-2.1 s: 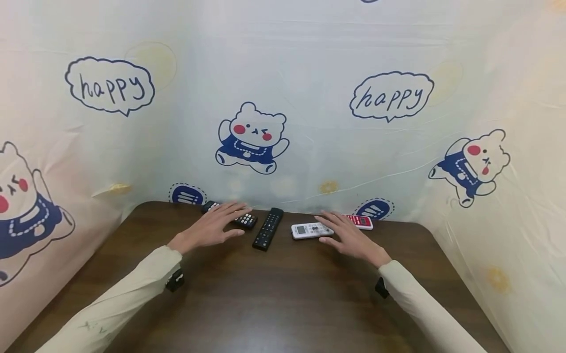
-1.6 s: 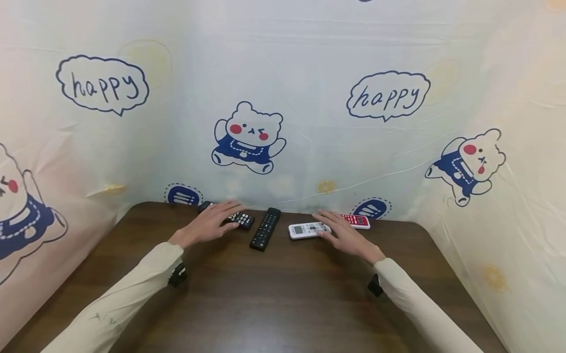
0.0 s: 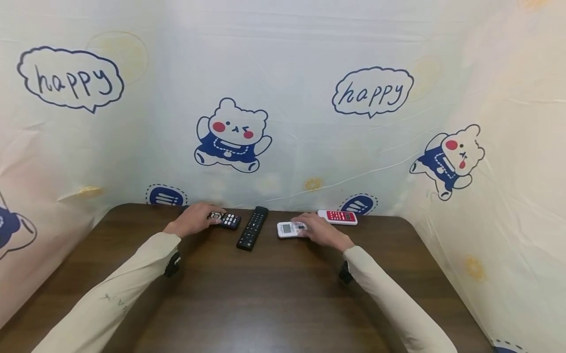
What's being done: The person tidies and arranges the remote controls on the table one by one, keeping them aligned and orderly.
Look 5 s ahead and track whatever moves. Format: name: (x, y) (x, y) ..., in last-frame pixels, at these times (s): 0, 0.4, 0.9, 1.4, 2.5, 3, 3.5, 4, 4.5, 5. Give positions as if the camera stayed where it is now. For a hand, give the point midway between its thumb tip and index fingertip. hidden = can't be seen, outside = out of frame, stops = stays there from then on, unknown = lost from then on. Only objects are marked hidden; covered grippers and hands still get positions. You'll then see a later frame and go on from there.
black remote with white buttons: (215, 217) (213, 220) (207, 228) (206, 230) (207, 234) (207, 234) (211, 234) stops
white remote: (298, 229) (298, 231) (298, 233) (301, 234) (302, 235) (300, 244) (302, 248) (296, 255) stops
left hand: (214, 217) (214, 220) (208, 223) (202, 221) stops
right hand: (287, 228) (286, 230) (287, 228) (292, 228) (298, 230) (297, 238) (298, 242) (293, 249) stops

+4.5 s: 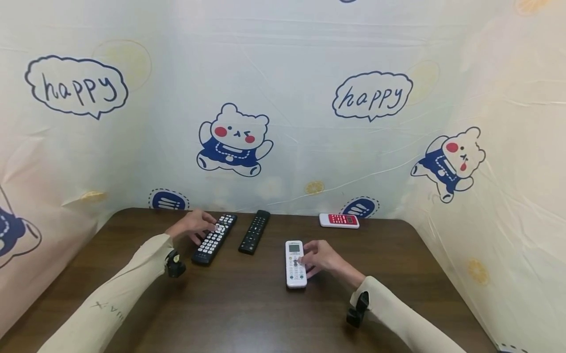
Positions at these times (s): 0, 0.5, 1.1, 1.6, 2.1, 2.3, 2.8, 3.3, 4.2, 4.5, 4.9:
red and white remote: (340, 221) (340, 221) (340, 221) (340, 221) (340, 221) (340, 221) (340, 222) (339, 221) (344, 231) stops
right hand: (293, 257) (295, 254) (295, 253) (296, 249) (305, 239) (309, 235) (314, 221) (316, 223) (327, 228) (341, 223) (339, 231)

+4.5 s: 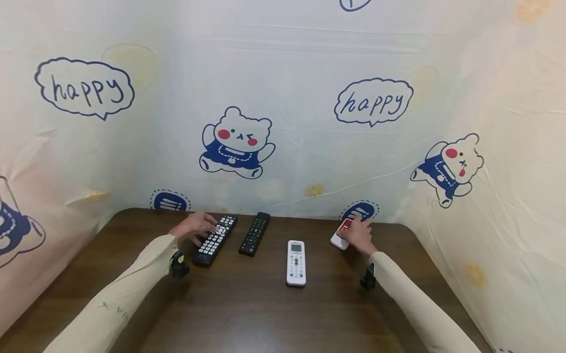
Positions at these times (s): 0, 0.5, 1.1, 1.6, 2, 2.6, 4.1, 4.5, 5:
red and white remote: (344, 232) (346, 234) (348, 233) (348, 233) (345, 234) (337, 232) (324, 250) (320, 256) (320, 261)
right hand: (341, 226) (339, 234) (345, 234) (346, 232) (345, 230) (336, 226) (320, 243) (315, 249) (315, 253)

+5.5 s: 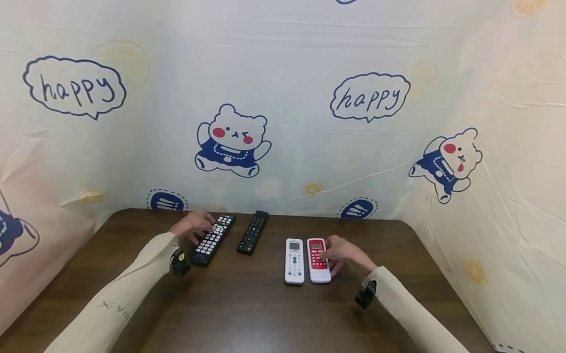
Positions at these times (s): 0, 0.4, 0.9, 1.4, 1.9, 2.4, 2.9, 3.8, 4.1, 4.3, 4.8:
left hand: (203, 228) (204, 228) (204, 228) (204, 229) (205, 225) (207, 220) (212, 212) (235, 218) (238, 223) (238, 227) (237, 232)

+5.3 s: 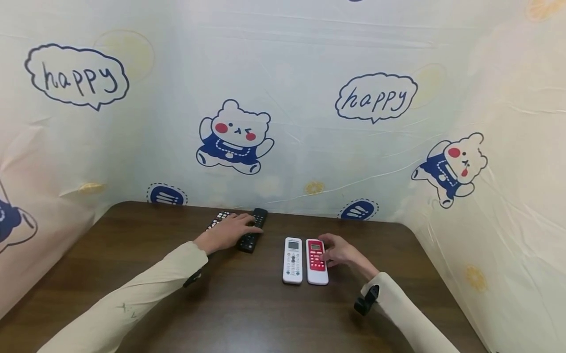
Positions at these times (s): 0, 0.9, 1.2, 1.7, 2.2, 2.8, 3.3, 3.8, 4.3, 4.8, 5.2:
slim black remote: (252, 230) (254, 234) (253, 235) (253, 235) (255, 232) (257, 223) (259, 218) (254, 220) (254, 226) (260, 233) (263, 239)
left hand: (242, 233) (247, 233) (248, 235) (247, 238) (252, 236) (253, 224) (252, 212) (245, 212) (244, 212) (248, 221) (252, 227)

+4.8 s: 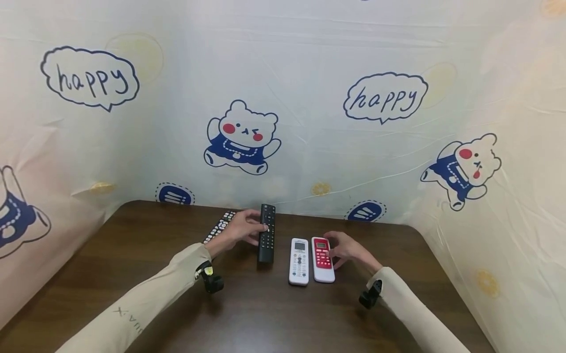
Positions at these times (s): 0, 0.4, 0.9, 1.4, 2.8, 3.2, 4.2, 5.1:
slim black remote: (266, 233) (269, 240) (273, 247) (273, 256) stops
left hand: (255, 221) (258, 227) (262, 231) (263, 241) (262, 243) (261, 240) (255, 232) (240, 216)

